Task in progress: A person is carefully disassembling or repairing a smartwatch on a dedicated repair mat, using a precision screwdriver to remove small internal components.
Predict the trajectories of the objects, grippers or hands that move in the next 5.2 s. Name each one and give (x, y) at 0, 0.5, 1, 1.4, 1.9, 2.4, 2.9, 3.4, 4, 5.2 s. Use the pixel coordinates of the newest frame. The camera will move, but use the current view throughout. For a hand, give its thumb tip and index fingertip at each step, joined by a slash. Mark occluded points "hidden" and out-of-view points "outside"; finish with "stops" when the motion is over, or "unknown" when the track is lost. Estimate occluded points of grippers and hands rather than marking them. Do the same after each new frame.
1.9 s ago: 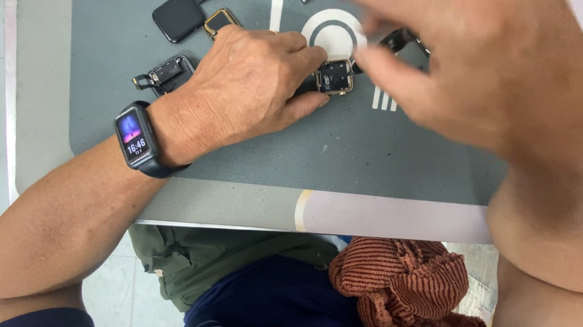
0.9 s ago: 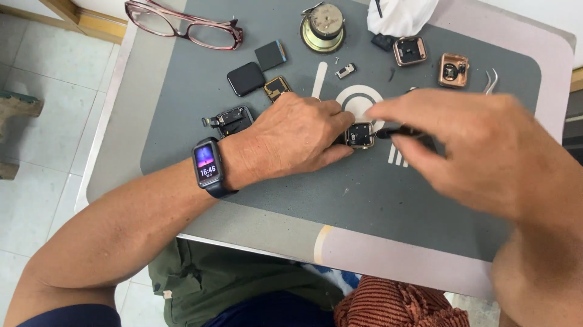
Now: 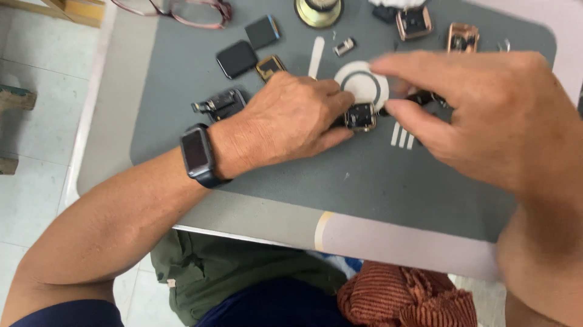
right hand: (402, 99)/(375, 69) (390, 94)/(379, 77) (421, 92)/(370, 50) (412, 83)/(376, 57) (407, 77)/(376, 59) (408, 86)/(368, 64) (400, 79)/(373, 53) (394, 89)/(374, 62) (413, 86)/(372, 57) (407, 91)/(375, 54)

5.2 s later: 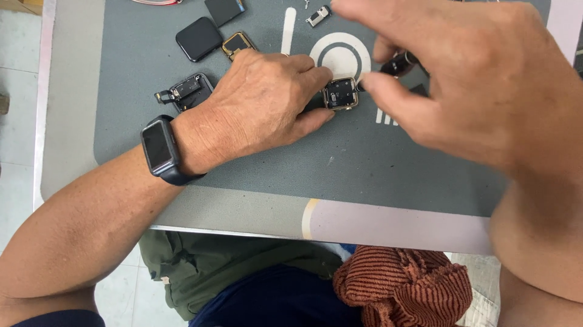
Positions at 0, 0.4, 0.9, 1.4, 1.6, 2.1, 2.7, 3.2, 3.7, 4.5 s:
black precision screwdriver: (397, 65) (399, 68) (396, 67) (396, 69) (393, 65) (393, 67) (421, 4) outside outside outside
left hand: (329, 114)/(309, 88) (329, 114)/(308, 90) (329, 113)/(307, 89) (328, 114)/(306, 90) (329, 113)/(303, 91) (337, 107)/(314, 85) stops
right hand: (384, 60)/(344, 20) (389, 66)/(337, 19) (373, 56)/(347, 27) (382, 67)/(340, 24) (370, 66)/(339, 18) (374, 63)/(342, 25) outside outside outside outside

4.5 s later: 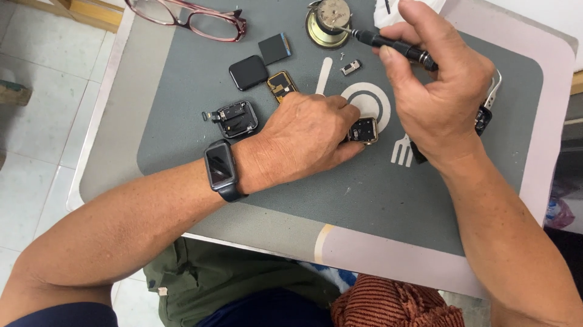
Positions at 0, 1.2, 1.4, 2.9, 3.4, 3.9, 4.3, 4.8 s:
black precision screwdriver: (392, 45) (410, 39) (412, 37) (435, 114) (439, 116) (448, 117) (438, 113) (438, 110)
left hand: (361, 146)/(338, 126) (359, 146)/(340, 126) (359, 148)/(342, 125) (368, 109)/(349, 116) (365, 102)/(352, 115) (360, 115)/(379, 92) (366, 123)/(377, 103) (372, 134)/(375, 108)
right hand: (388, 43)/(403, 6) (407, 34)/outside (409, 32)/outside (443, 109)/(463, 76) (445, 109)/(471, 78) (453, 105)/(476, 73) (452, 101)/(466, 72) (458, 97)/(467, 67)

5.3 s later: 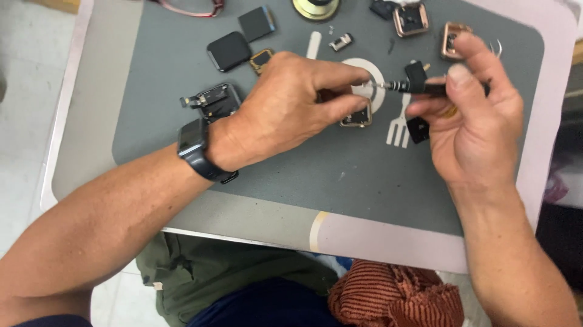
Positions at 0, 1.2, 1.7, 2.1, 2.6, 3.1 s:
black precision screwdriver: (428, 88) (421, 87) (439, 94) (440, 97) (438, 99) (431, 108)
left hand: (366, 98)/(368, 81) (366, 90)/(371, 83) (364, 88)/(366, 85) (359, 87)/(361, 80) (357, 85)/(358, 85) (349, 85)/(348, 89)
right hand: (452, 71)/(455, 41) (443, 72)/(441, 44) (462, 76)/(493, 39) (462, 81)/(495, 44) (458, 84)/(492, 47) (438, 94)/(481, 58)

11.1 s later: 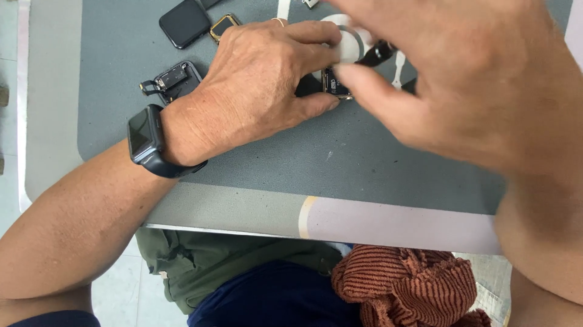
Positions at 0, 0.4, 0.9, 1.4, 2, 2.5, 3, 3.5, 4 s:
left hand: (333, 95)/(340, 61) (332, 97)/(339, 62) (331, 95)/(343, 58) (333, 96)/(339, 59) (333, 91)/(331, 70) stops

